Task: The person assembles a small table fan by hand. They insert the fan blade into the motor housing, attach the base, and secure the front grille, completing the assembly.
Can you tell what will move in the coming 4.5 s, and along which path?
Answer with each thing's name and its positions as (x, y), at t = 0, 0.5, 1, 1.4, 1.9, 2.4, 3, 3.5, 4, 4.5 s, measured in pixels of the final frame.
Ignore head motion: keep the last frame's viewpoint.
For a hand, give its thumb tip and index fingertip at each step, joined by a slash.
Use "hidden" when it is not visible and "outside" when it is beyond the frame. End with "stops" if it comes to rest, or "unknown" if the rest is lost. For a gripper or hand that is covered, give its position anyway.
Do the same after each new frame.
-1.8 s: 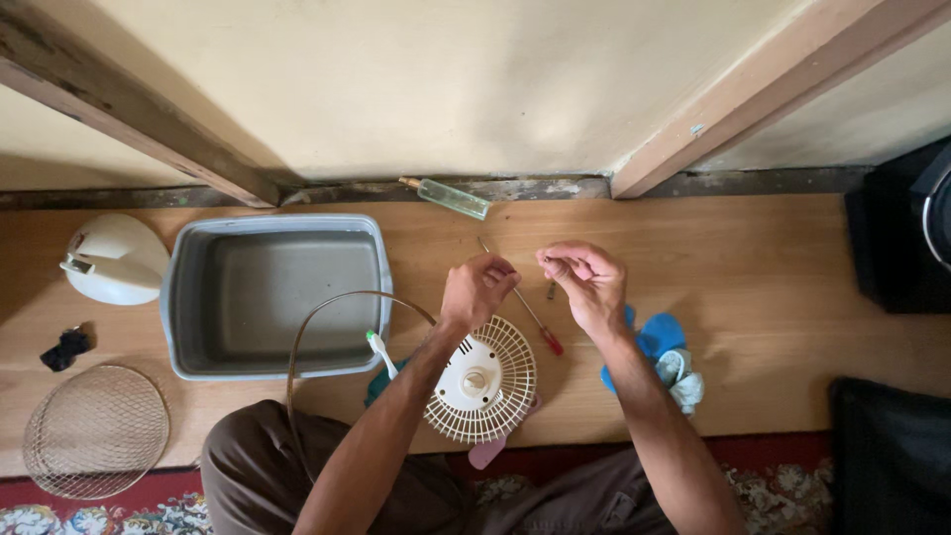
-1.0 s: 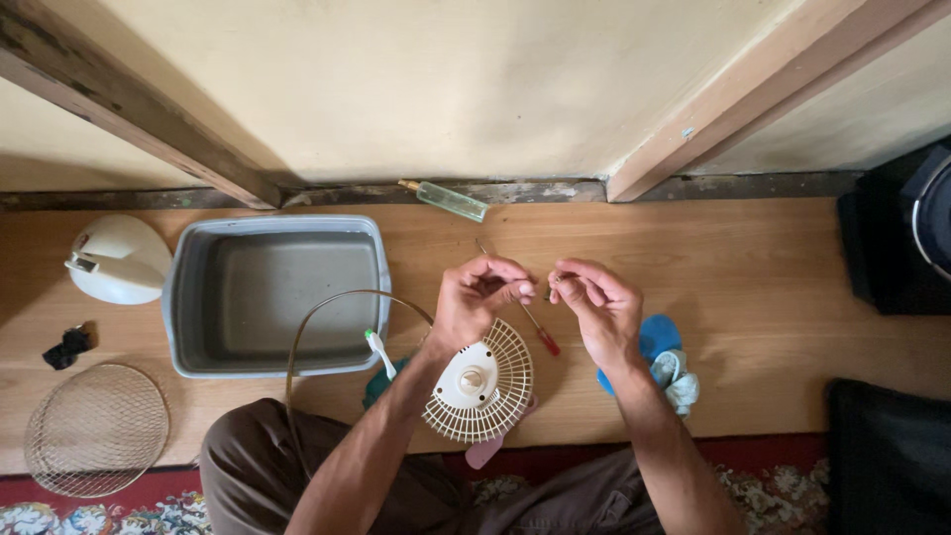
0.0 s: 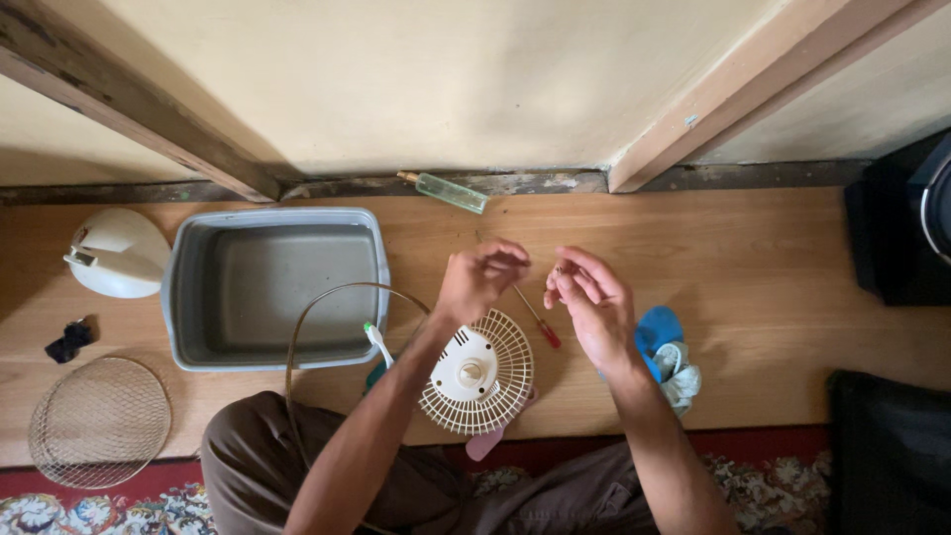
red-handled screwdriver: (526, 302) (526, 302) (526, 302) (526, 302) (526, 302) (526, 302) (480, 292) (500, 286) (464, 436) (463, 534)
small metal screw: (557, 269) (520, 295) (474, 306) (465, 307) (462, 300) (469, 301) hidden hidden hidden hidden
left hand: (521, 273)/(524, 258) (483, 279)/(494, 277) (479, 266)/(485, 259) (473, 358)/(446, 293) (481, 385)/(445, 294) (483, 386)/(451, 299) (496, 343)/(453, 283) (495, 339)/(456, 292) (466, 291)/(469, 277) (478, 313)/(481, 304)
right hand: (564, 282)/(561, 257) (525, 303)/(519, 293) (482, 313)/(480, 301) (472, 312)/(466, 306) (475, 307)/(468, 295) (493, 312)/(473, 304) (522, 286)/(523, 275) (540, 282)/(540, 268) (539, 310)/(541, 306) (549, 308)/(544, 285)

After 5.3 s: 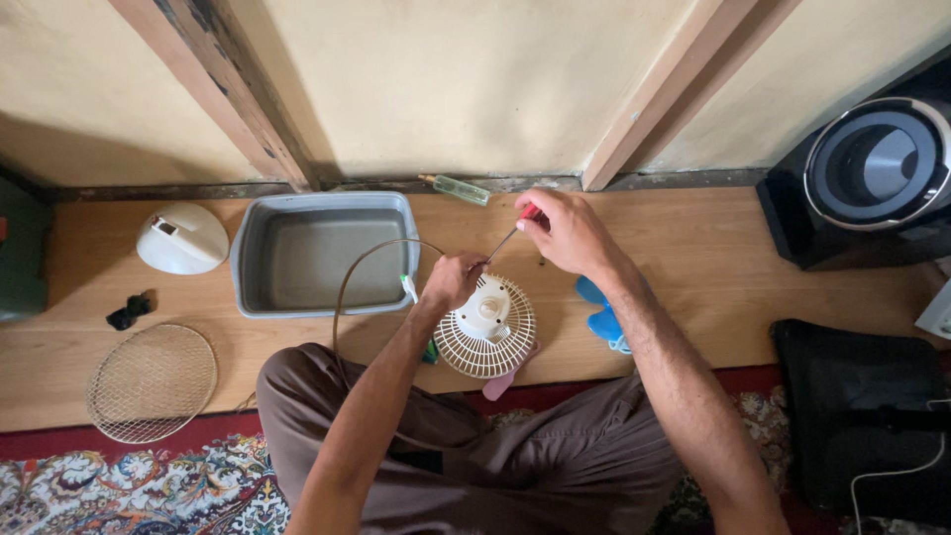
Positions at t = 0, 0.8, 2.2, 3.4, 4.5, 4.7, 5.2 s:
red-handled screwdriver: (511, 233) (504, 234) (487, 241) stops
right hand: (519, 223)/(520, 206) (518, 222)/(506, 214) (494, 230)/(494, 224) (486, 231)/(513, 228) (486, 239)/(481, 232) (487, 242)/(494, 233) (498, 233)/(505, 217)

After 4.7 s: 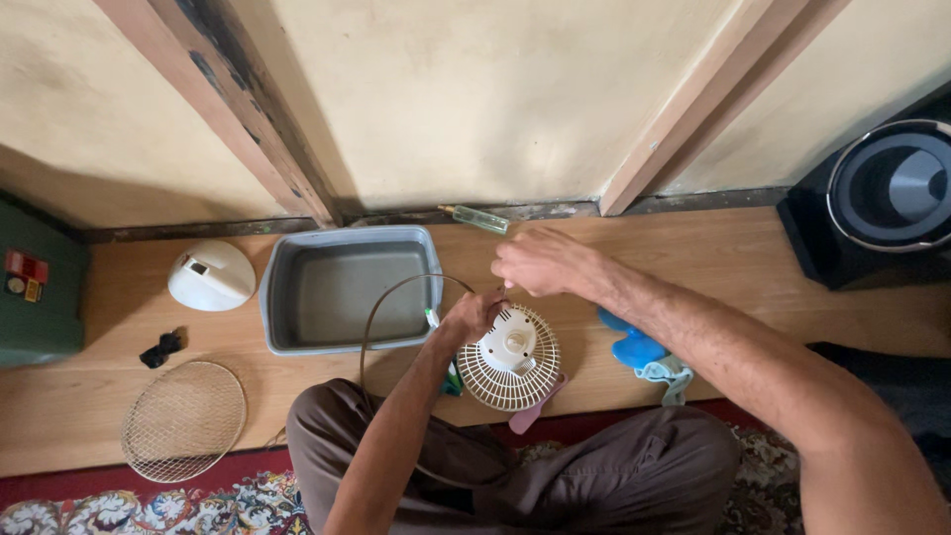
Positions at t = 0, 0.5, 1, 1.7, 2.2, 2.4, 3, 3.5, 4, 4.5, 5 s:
right hand: (507, 281)/(514, 272) (517, 270)/(523, 254) (521, 267)/(522, 259) (514, 277)/(515, 273) (526, 267)/(529, 268) (512, 275)/(497, 255) (522, 270)/(535, 272) (521, 284)/(526, 279) (513, 276)/(520, 273) (538, 281)/(537, 281) (511, 285)/(511, 282)

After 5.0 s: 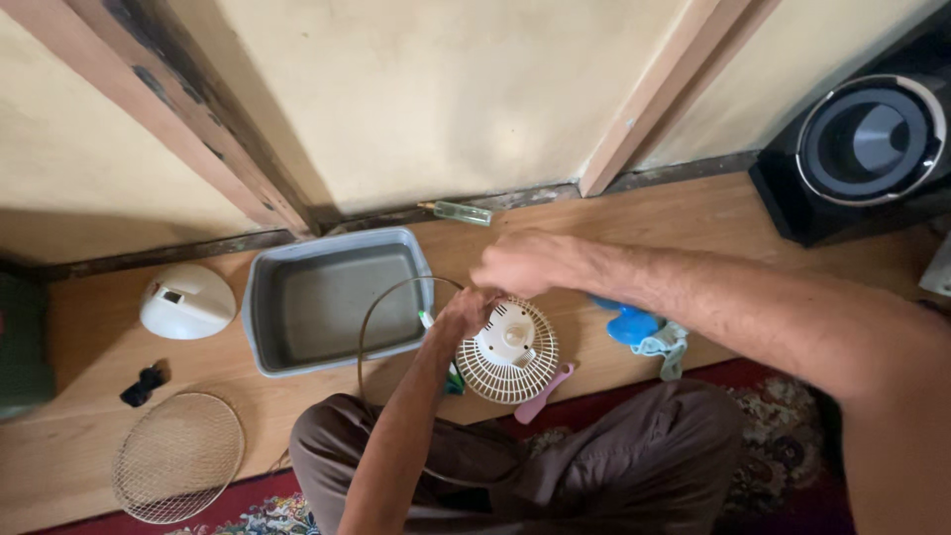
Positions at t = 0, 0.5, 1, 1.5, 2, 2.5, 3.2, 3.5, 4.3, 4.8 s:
right hand: (503, 282)/(502, 278) (511, 286)/(511, 278) (504, 284)/(504, 281) (520, 283)/(516, 283) (506, 285)/(501, 277) (517, 285)/(519, 284) (509, 288)/(509, 286) (520, 296)/(515, 288) (508, 294)/(506, 287) (521, 289)/(508, 277)

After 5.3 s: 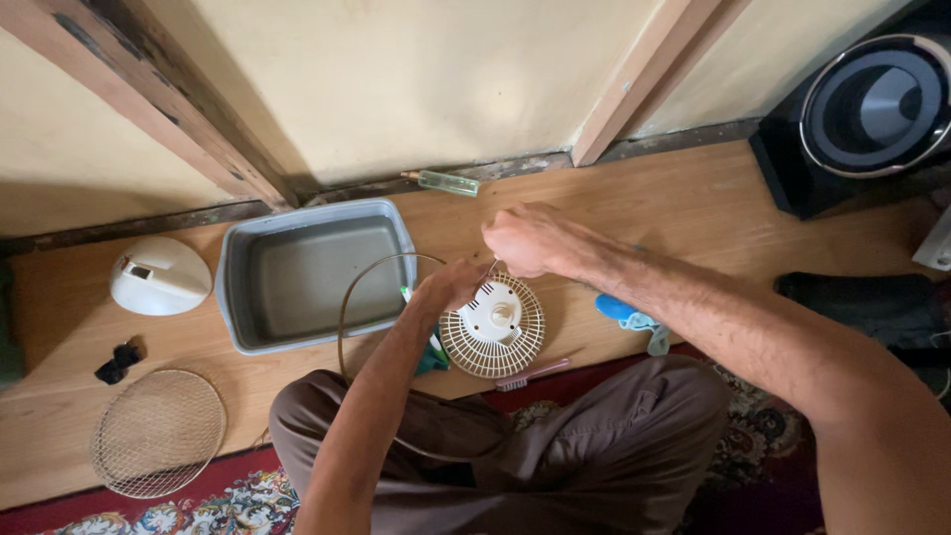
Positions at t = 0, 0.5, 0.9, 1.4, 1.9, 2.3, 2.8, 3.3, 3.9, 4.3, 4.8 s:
red-handled screwdriver: (495, 263) (517, 259) (579, 245) (573, 247) (554, 258) (546, 257) (531, 233) (522, 217) stops
white fan motor housing with rear grille: (492, 322) (498, 329) (498, 330) (515, 319) (505, 295) (502, 294) stops
small metal screw: hidden hidden (478, 251) (478, 251) (478, 251) (478, 251) (478, 251) (479, 245) (468, 228) (486, 236) (505, 251)
left hand: (486, 285)/(490, 274) (480, 311)/(484, 265) (480, 347)/(526, 297) (512, 337)/(509, 265) (507, 324)/(504, 248) (473, 320)/(489, 256) (465, 323)/(485, 254) (464, 323)/(483, 258) (474, 323)/(483, 257) (482, 249)/(469, 236) (501, 260)/(496, 251)
right hand: (516, 255)/(505, 237) (538, 251)/(559, 245) (595, 246)/(606, 245) (592, 255)/(593, 263) (554, 263)/(557, 263) (550, 278)/(556, 273) (526, 254)/(531, 247) (474, 243)/(481, 238) (473, 220)/(471, 229) (496, 226)/(497, 236) (516, 245)/(518, 254)

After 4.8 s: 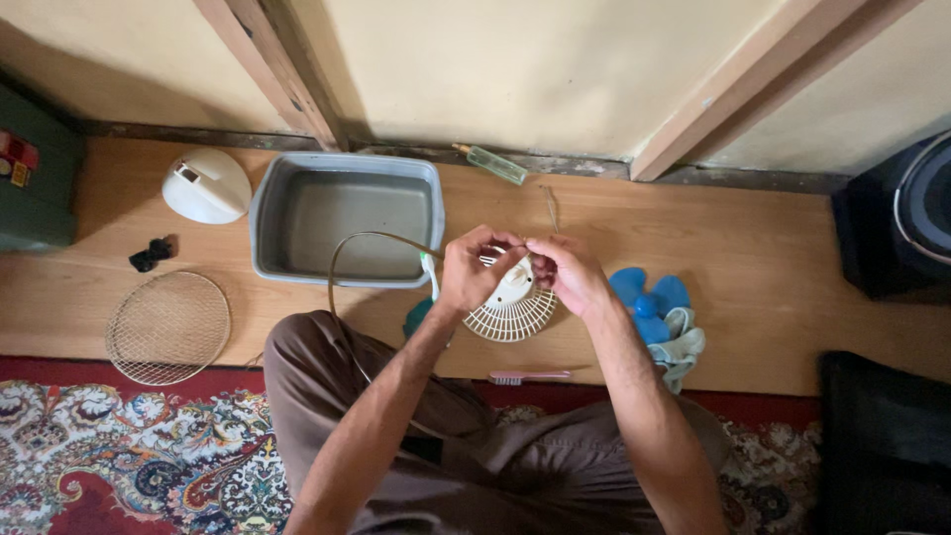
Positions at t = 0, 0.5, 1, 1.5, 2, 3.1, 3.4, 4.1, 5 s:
red-handled screwdriver: (554, 221) (554, 221) (551, 201) (614, 213) (623, 261) (427, 298) (413, 320) (528, 534) (610, 337)
small metal screw: (525, 245) (513, 244) (518, 228) (503, 192) (463, 162) (436, 200) (435, 210) (469, 221) (558, 253)
left hand: (517, 252)/(514, 242) (511, 245)/(510, 240) (515, 226)/(509, 218) (490, 184)/(497, 178) (444, 165)/(454, 152) (418, 206)/(433, 199) (411, 210)/(429, 203) (437, 208)/(459, 207) (542, 244)/(552, 241)
right hand: (537, 242)/(537, 252) (554, 241)/(557, 237) (548, 227)/(552, 224) (551, 191)/(548, 180) (517, 203)/(508, 171) (486, 248)/(476, 243) (483, 249)/(473, 261) (480, 263)/(485, 249) (582, 284)/(575, 283)

